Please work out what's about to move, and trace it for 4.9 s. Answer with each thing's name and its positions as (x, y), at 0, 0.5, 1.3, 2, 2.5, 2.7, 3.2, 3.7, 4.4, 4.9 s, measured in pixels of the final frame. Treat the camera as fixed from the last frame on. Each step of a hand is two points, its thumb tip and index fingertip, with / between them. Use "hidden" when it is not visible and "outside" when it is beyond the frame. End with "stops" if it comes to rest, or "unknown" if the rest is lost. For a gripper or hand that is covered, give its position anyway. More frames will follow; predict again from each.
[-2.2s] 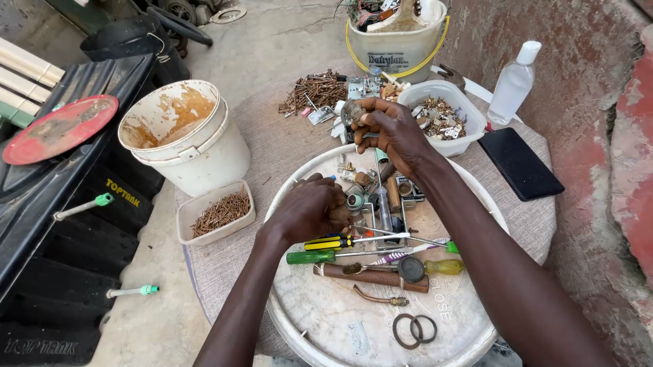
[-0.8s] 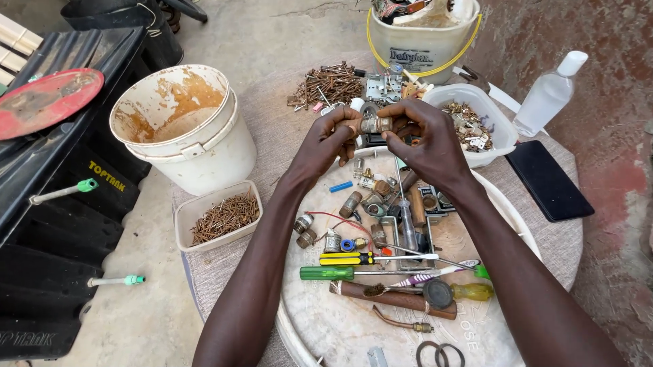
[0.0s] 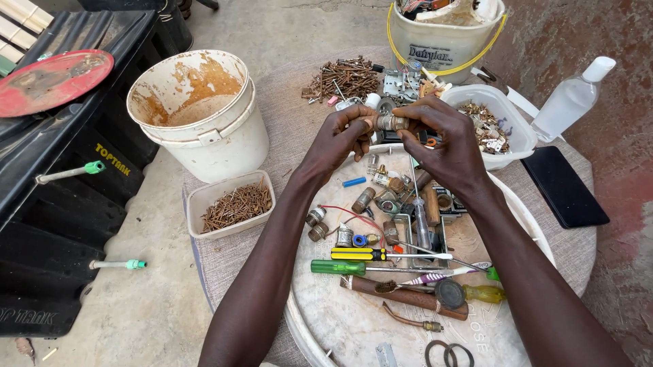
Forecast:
right hand: (401, 127)/(391, 105) (398, 126)/(392, 105) (398, 128)/(394, 109) (390, 133)/(387, 115) (391, 131)/(388, 122) (390, 131)/(387, 126) (414, 105)/(392, 125) (410, 116)/(391, 128) (408, 111)/(393, 150) (402, 118)/(393, 123)

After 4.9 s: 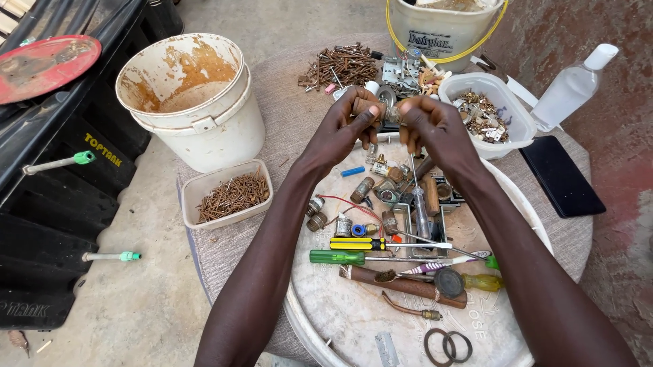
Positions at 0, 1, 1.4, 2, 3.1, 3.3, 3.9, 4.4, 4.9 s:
rusty tee pipe fitting: (368, 108) (367, 109) (367, 109) (376, 116) (380, 121) (382, 124) (388, 134) (386, 135) (339, 96)
threaded metal pipe adapter: (393, 114) (393, 116) (393, 114) (403, 117) (407, 112) (408, 113) (412, 129) (410, 130) (330, 74)
left hand: (378, 109)/(381, 107) (377, 109)/(381, 108) (377, 109)/(381, 107) (389, 118)/(391, 113) (391, 117)/(398, 120) (396, 127)/(403, 128) (406, 136)/(406, 145) (402, 131)/(403, 146) (341, 86)/(352, 97)
right hand: (404, 105)/(394, 111) (405, 105)/(389, 129) (392, 116)/(392, 109) (401, 116)/(400, 116) (404, 112)/(399, 101) (407, 109)/(400, 101) (429, 96)/(430, 144) (427, 93)/(430, 143) (373, 167)/(367, 158)

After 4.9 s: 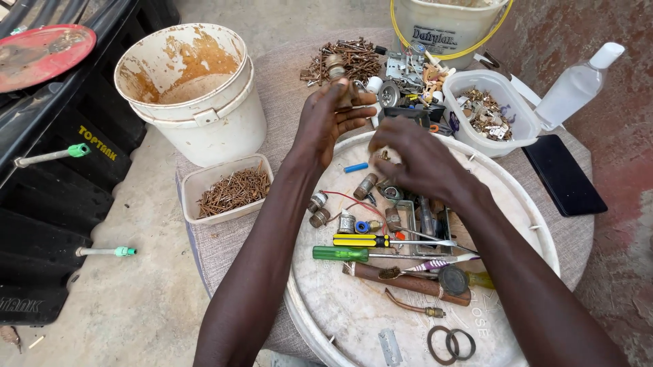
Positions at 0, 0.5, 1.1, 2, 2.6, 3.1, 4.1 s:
rusty tee pipe fitting: (344, 90) (342, 92) (372, 98) (383, 105) (385, 104) (378, 103) (378, 106)
threaded metal pipe adapter: (336, 67) (327, 75) (344, 97) (357, 109) (357, 107) (352, 106) (351, 109)
rusty threaded pipe adapter: (365, 187) (362, 163) (404, 102) (407, 112) stops
left hand: (346, 80)/(356, 91) (343, 76)/(348, 88) (371, 97)/(366, 94) (386, 115)/(386, 93) (387, 113)/(387, 91) (384, 113)/(382, 91) (383, 115)/(381, 95)
right hand: (378, 163)/(371, 153) (374, 173)/(364, 159) (407, 111)/(407, 92) (419, 94)/(412, 127) (414, 100)/(407, 116) (405, 113)/(403, 99) (403, 120)/(406, 101)

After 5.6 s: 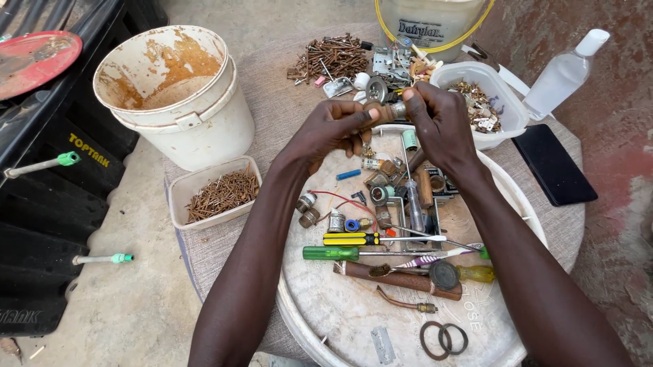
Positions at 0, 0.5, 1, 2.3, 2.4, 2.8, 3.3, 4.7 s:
rusty tee pipe fitting: (375, 113) (377, 124) (373, 120) (341, 94) (342, 96) (348, 93) (342, 85) (359, 97)
threaded metal pipe adapter: hidden hidden (352, 129) (322, 101) (322, 102) (322, 101) (316, 77) (356, 69)
rusty threaded pipe adapter: (399, 109) (400, 124) (396, 123) (364, 82) (367, 85) (371, 91) (366, 96) (358, 127)
pipe adapter with white thread tape: (305, 202) (305, 202) (305, 202) (305, 202) (306, 203) (326, 168) (393, 93) (388, 101)
left hand: (377, 112)/(378, 122) (390, 135)/(390, 133) (388, 136)/(385, 126) (354, 103)/(348, 84) (358, 106)/(345, 90) (358, 101)/(341, 88) (353, 90)/(342, 73) (371, 103)/(372, 68)
right hand: (411, 86)/(408, 117) (409, 88)/(420, 140) (400, 88)/(411, 136) (317, 207)/(300, 202) (320, 207)/(302, 201) (331, 179)/(315, 157) (393, 105)/(389, 81) (386, 106)/(386, 86)

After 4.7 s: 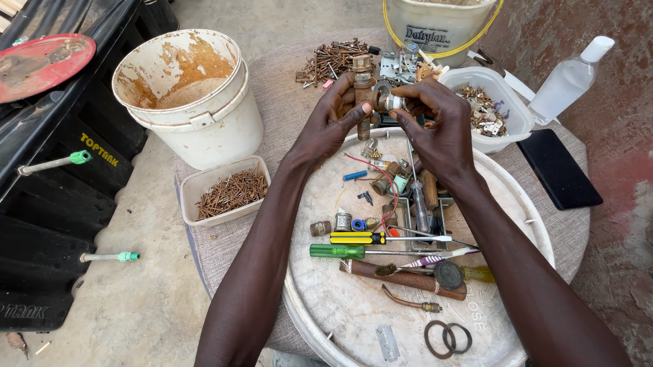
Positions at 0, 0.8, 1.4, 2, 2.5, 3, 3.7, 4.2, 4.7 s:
rusty tee pipe fitting: (364, 98) (368, 99) (372, 102) (364, 99) (358, 105) (347, 100) (333, 95) (351, 97) (330, 89)
threaded metal pipe adapter: (362, 71) (369, 73) (375, 77) (364, 73) (360, 79) (348, 74) (331, 69) (352, 70) (325, 64)
pipe adapter with white thread tape: (393, 102) (392, 104) (392, 107) (388, 103) (383, 115) (369, 104) (353, 96) (376, 104) (353, 88)
left hand: (376, 104)/(377, 70) (377, 107)/(380, 73) (379, 112)/(382, 81) (373, 104)/(374, 77) (381, 115)/(373, 88) (370, 105)/(360, 83) (355, 98)/(339, 78) (375, 103)/(364, 76) (354, 87)/(340, 68)
right hand: (391, 107)/(391, 88) (391, 109)/(393, 95) (395, 104)/(393, 97) (396, 110)/(397, 94) (399, 112)/(388, 103) (438, 76)/(431, 84) (438, 75)/(437, 82) (369, 139)/(377, 104) (393, 110)/(386, 121)

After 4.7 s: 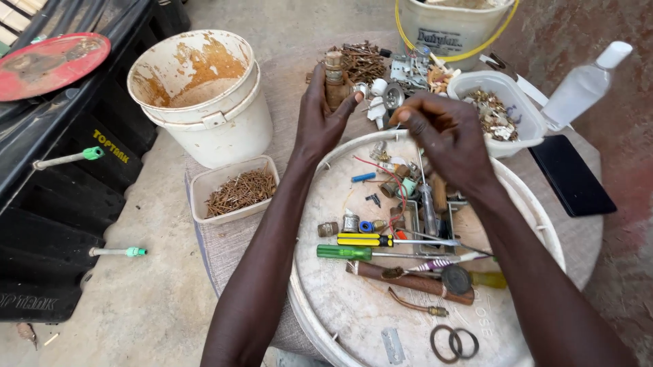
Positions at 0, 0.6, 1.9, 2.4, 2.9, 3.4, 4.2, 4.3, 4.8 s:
rusty tee pipe fitting: (338, 92) (380, 101) (430, 101) (396, 101) (401, 112) stops
threaded metal pipe adapter: (334, 66) (385, 72) (434, 74) (397, 76) (404, 86) (401, 87) (406, 89) stops
pipe adapter with white thread tape: (360, 91) (403, 110) (453, 110) (419, 108) (421, 120) (419, 120) (417, 124) (420, 126) (415, 122)
left hand: (362, 90)/(348, 71) (407, 109)/(401, 78) (453, 102)/(448, 80) (397, 114)/(412, 80) (400, 118)/(413, 79) (394, 120)/(408, 88) (401, 122)/(417, 89) (404, 123)/(419, 90) (405, 119)/(416, 80)
right hand: (400, 113)/(393, 124) (638, 227)/(626, 224) (452, 116)/(457, 105) (424, 117)/(421, 108) (435, 108)/(417, 118) (417, 130)/(423, 108) (426, 115)/(417, 147) (428, 112)/(421, 154) (418, 119)/(421, 151)

